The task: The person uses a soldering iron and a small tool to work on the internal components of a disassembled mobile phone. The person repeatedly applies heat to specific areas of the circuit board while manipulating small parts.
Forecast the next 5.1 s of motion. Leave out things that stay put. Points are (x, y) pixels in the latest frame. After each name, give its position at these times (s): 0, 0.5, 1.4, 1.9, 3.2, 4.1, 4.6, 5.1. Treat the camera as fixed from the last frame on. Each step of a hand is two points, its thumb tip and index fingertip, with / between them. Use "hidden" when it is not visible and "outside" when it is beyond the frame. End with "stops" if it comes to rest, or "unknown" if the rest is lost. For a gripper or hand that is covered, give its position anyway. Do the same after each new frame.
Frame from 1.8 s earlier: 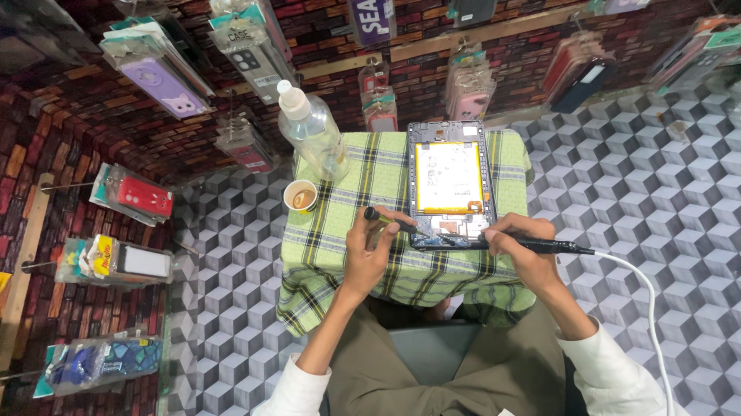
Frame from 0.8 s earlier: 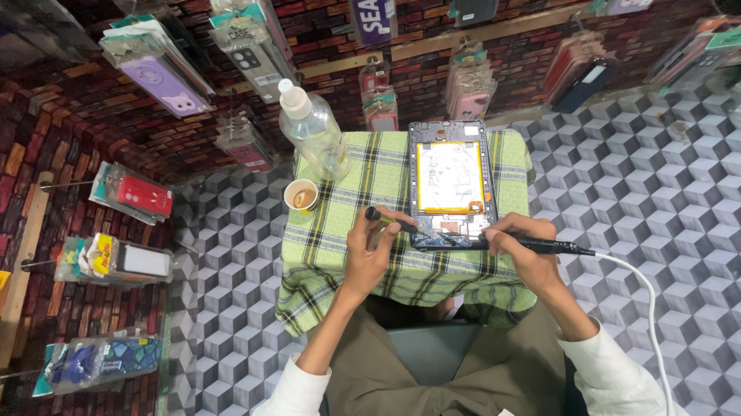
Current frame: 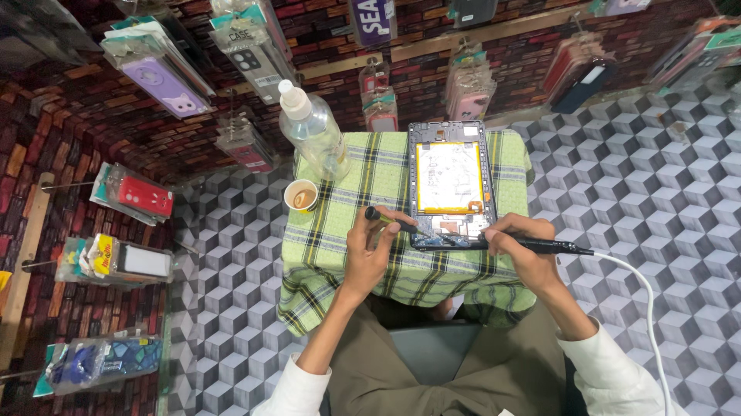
small black and green screwdriver: (394, 222) (394, 223) (393, 223) (393, 223) (391, 221) (389, 223) (379, 219) (382, 219)
left hand: (397, 224)/(393, 217) (397, 224)/(393, 218) (396, 225)/(392, 218) (397, 224)/(392, 219) (395, 223)/(391, 217) (393, 223)/(390, 217) (379, 218)/(379, 213) (383, 219)/(382, 214)

